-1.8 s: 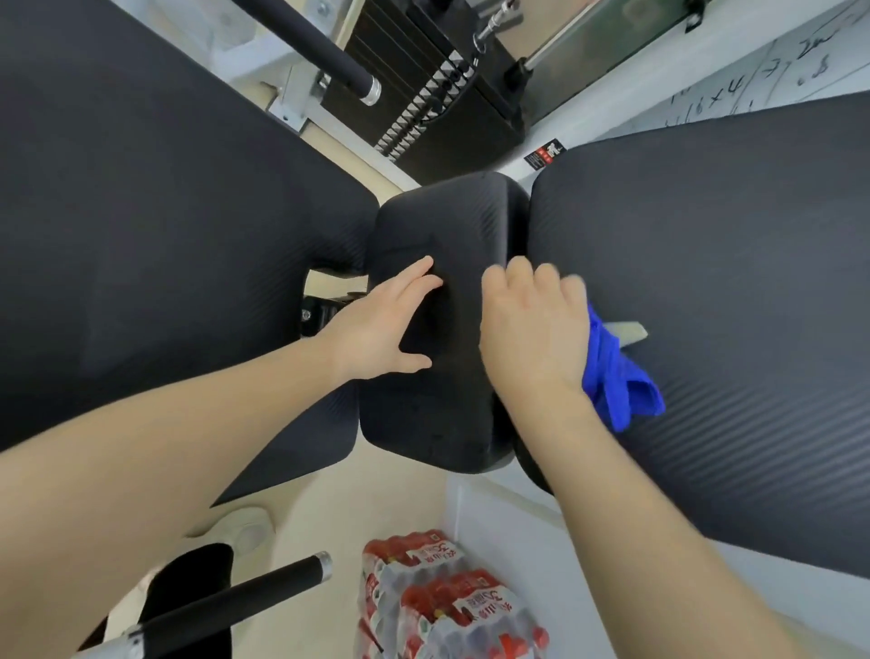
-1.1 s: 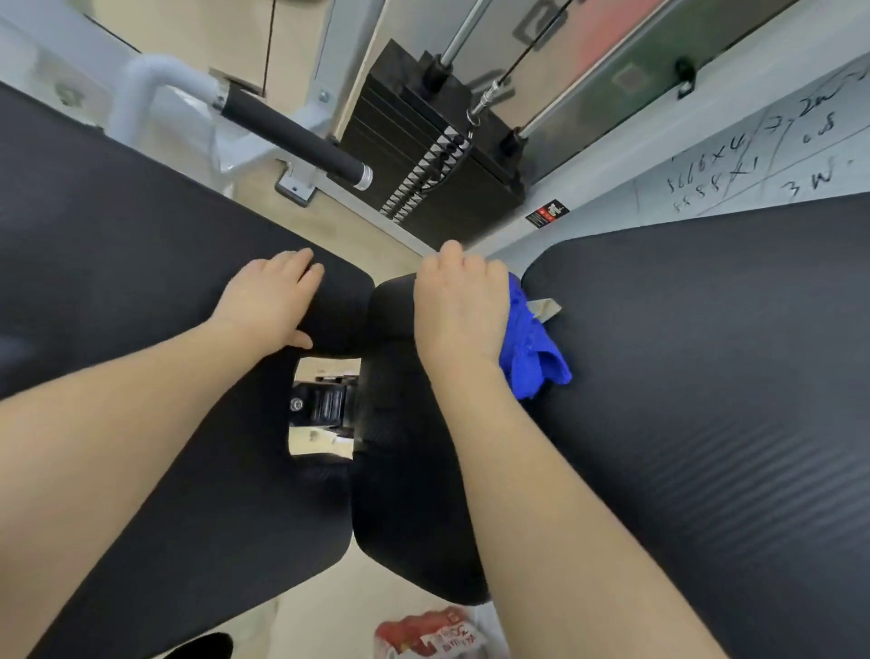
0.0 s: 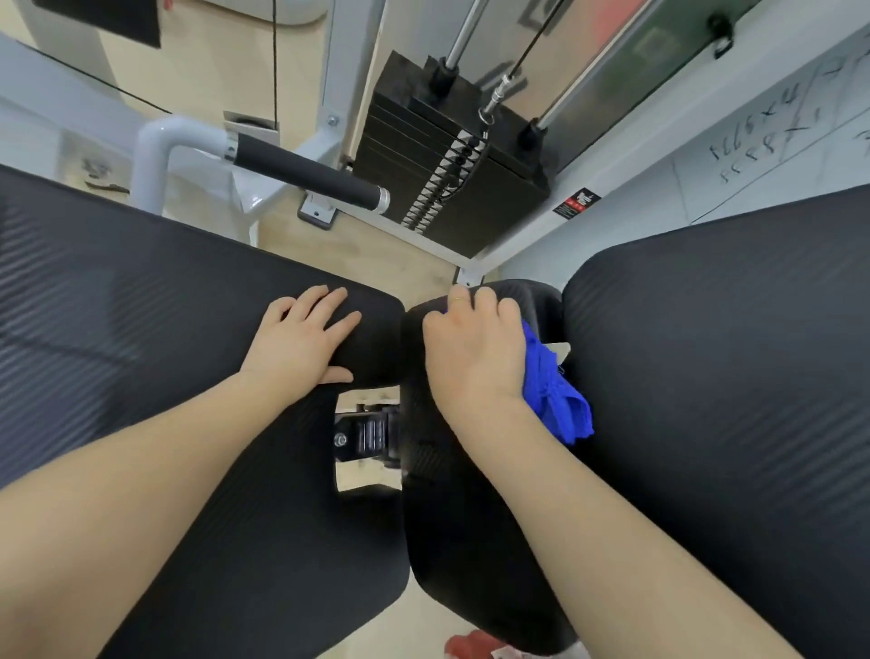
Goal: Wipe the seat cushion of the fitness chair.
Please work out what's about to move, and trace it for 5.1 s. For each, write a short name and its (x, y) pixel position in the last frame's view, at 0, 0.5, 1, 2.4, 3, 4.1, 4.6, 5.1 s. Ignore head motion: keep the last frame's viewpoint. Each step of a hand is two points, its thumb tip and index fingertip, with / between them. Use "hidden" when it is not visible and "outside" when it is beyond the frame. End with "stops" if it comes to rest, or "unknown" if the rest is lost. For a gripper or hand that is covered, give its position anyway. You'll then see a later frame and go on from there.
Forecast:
blue towel: (551, 390) (478, 346) (456, 332) (524, 428) (492, 480) (618, 522) (706, 573) outside
left hand: (360, 366)/(362, 300) (340, 385)/(341, 324) (340, 388)/(341, 332) (366, 396)/(373, 321) (345, 461)/(345, 331) (372, 449)/(353, 330) (506, 564)/(477, 400) (504, 538)/(477, 409)
right hand: (445, 328)/(440, 326) (389, 311)/(388, 309) (378, 312)/(381, 308) (412, 415)/(405, 404) (393, 468)/(388, 453) (494, 473)/(479, 481) (537, 508)/(532, 473) (573, 560)/(557, 537)

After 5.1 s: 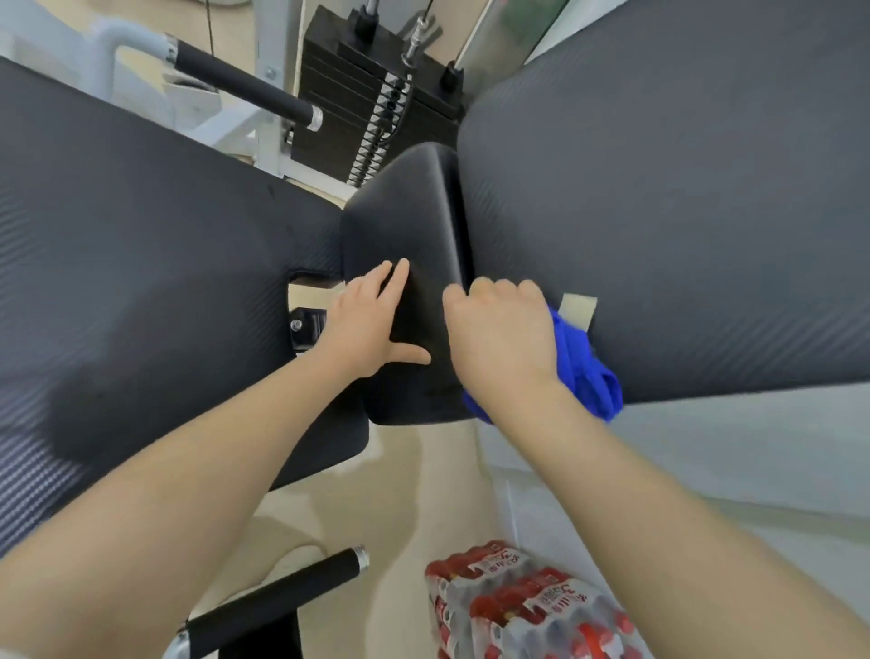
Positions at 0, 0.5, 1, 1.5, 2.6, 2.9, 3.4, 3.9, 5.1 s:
blue towel: (580, 367) (521, 416) (547, 434) (483, 405) (435, 367) (427, 293) (267, 256) (262, 260) (408, 291)
left hand: (434, 354)/(403, 256) (355, 387)/(344, 299) (297, 425)/(278, 324) (294, 425)/(273, 322) (264, 381)/(282, 314) (287, 303)/(298, 262) (271, 273)/(249, 158) (269, 258)/(255, 140) (269, 261)/(242, 182)
right hand: (469, 314)/(459, 303) (445, 361)/(429, 338) (476, 377)/(454, 360) (404, 378)/(389, 385) (361, 352)/(352, 350) (357, 276)/(349, 270) (282, 239)/(283, 203) (268, 231)/(268, 201) (348, 281)/(348, 281)

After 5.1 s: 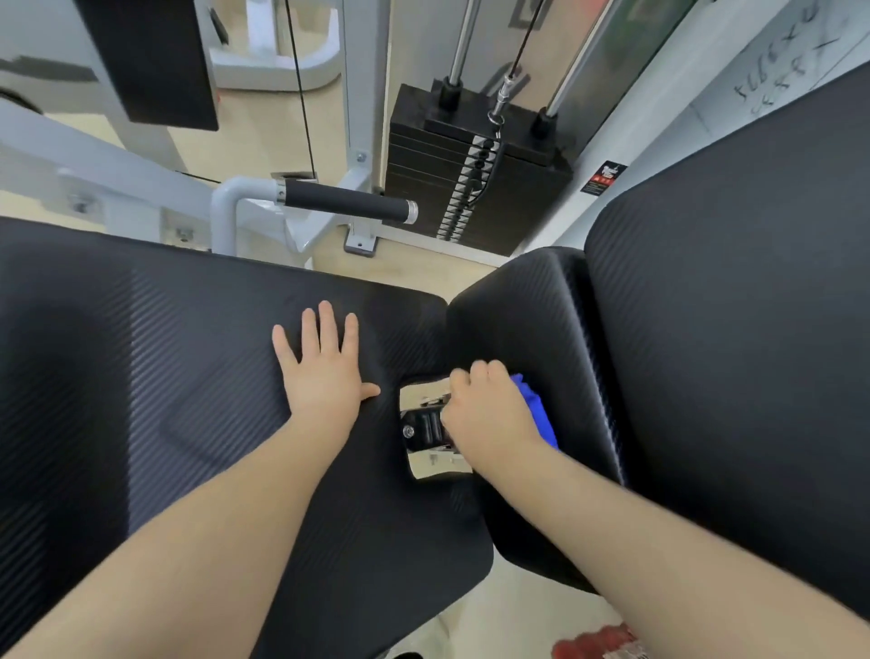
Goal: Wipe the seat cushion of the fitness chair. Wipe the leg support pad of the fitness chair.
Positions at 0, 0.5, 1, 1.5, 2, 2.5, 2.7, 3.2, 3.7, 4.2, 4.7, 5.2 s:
blue towel: (533, 410) (570, 459) (577, 516) (464, 559) (378, 580) (387, 586) (392, 589) (521, 591) (701, 620) outside outside (644, 629)
left hand: (380, 376)/(350, 303) (393, 412)/(373, 348) (398, 563)/(391, 428) (384, 577)/(354, 441) (343, 500)/(342, 433) (196, 578)/(210, 507) (269, 618)/(230, 513) (342, 550)/(303, 456) (474, 547)/(467, 458) (586, 629)/(619, 658) (611, 623)/(623, 547) (618, 569)/(655, 452)
right hand: (465, 405)/(463, 399) (492, 448)/(486, 445) (494, 501)/(490, 501) (392, 533)/(382, 479) (394, 520)/(386, 474) (335, 557)/(306, 517) (344, 546)/(329, 502) (462, 552)/(455, 503) (626, 561)/(590, 557) (589, 655)/(590, 599) outside/(605, 653) (662, 634)/(677, 620)

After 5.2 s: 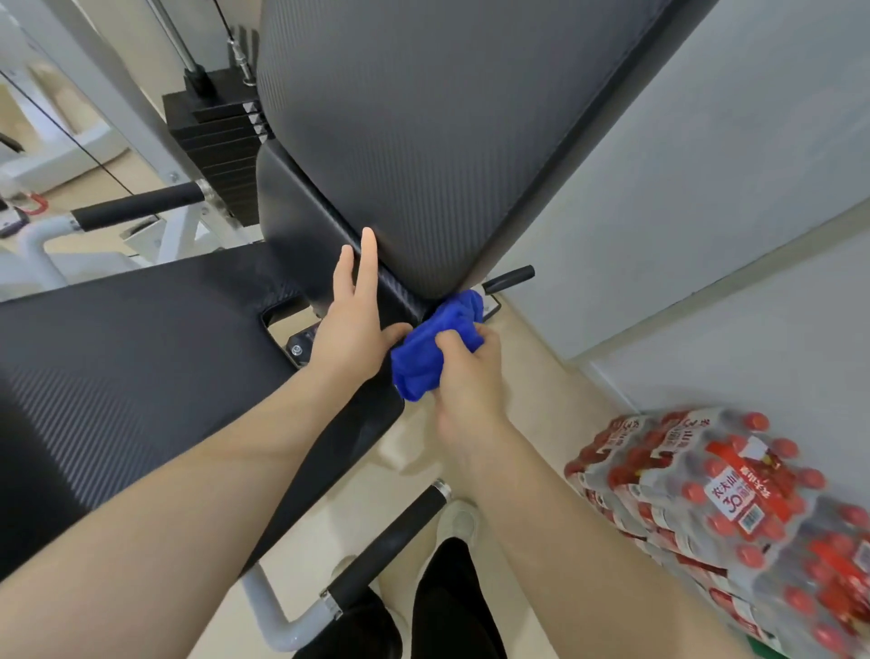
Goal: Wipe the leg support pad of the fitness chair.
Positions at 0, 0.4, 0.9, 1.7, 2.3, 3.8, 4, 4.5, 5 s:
blue towel: (431, 347) (437, 338) (463, 311) (626, 87) outside outside outside hidden outside
left hand: (404, 323)/(360, 228) (404, 323)/(363, 227) (385, 309)/(371, 214) (443, 268)/(451, 132) (510, 192)/(552, 9) (594, 92)/outside outside outside outside
right hand: (442, 342)/(449, 329) (432, 347)/(446, 332) (468, 324)/(476, 294) (645, 109)/(680, 47) outside outside unknown

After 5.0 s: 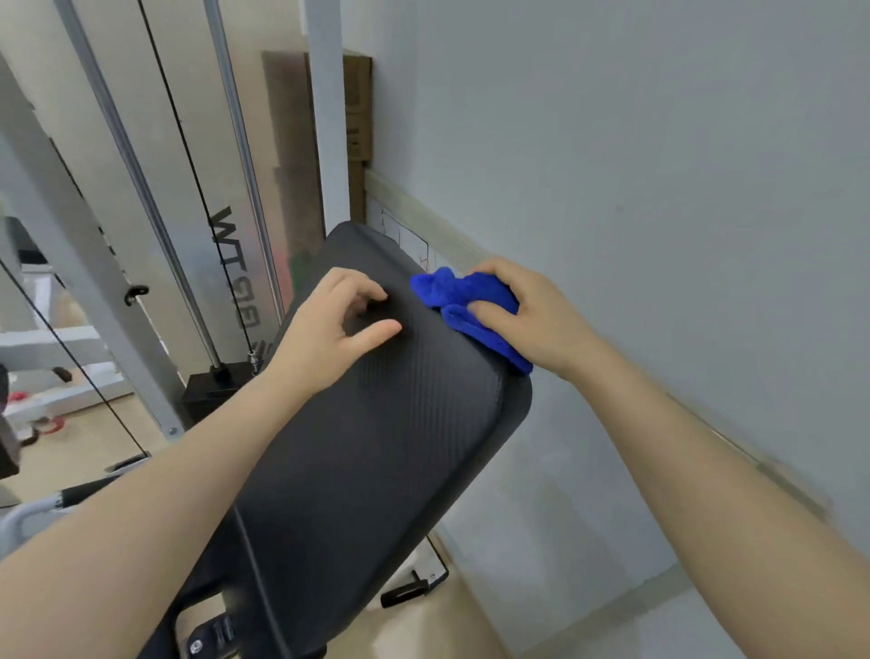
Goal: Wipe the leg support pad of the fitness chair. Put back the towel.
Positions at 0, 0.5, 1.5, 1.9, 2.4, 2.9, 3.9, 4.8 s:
blue towel: (466, 302) (399, 237) (328, 232) (282, 379) (248, 436) (233, 469) (304, 336) (236, 381)
left hand: (395, 321)/(387, 300) (392, 306)/(314, 247) (326, 334)/(329, 272) (249, 445)/(254, 430) (249, 451)/(250, 449) (224, 508)/(210, 471) (248, 415)/(253, 397) (217, 379)/(225, 350)
right hand: (466, 307)/(460, 293) (384, 238)/(389, 235) (295, 224)/(311, 220) (268, 375)/(276, 374) (236, 426)/(240, 430) (233, 454)/(240, 461) (295, 318)/(308, 313) (233, 377)/(220, 364)

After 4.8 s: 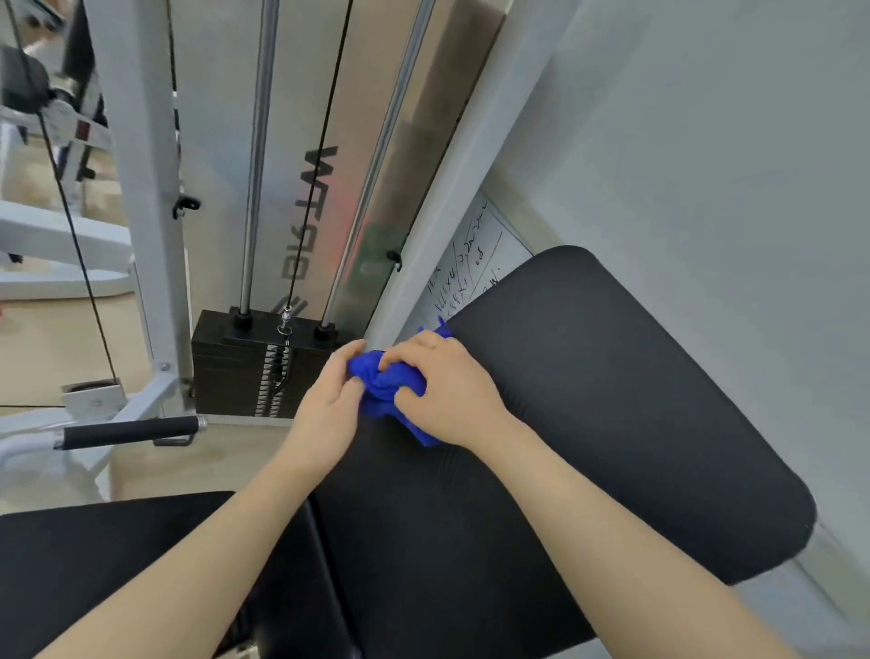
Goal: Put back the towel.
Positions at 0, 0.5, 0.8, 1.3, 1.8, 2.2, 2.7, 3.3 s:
blue towel: (389, 387) (583, 564) outside outside outside outside outside outside
left hand: (360, 375)/(372, 342) (597, 488)/(643, 506) outside outside outside outside outside outside
right hand: (400, 387)/(379, 363) (615, 533)/(599, 482) outside outside outside outside outside outside

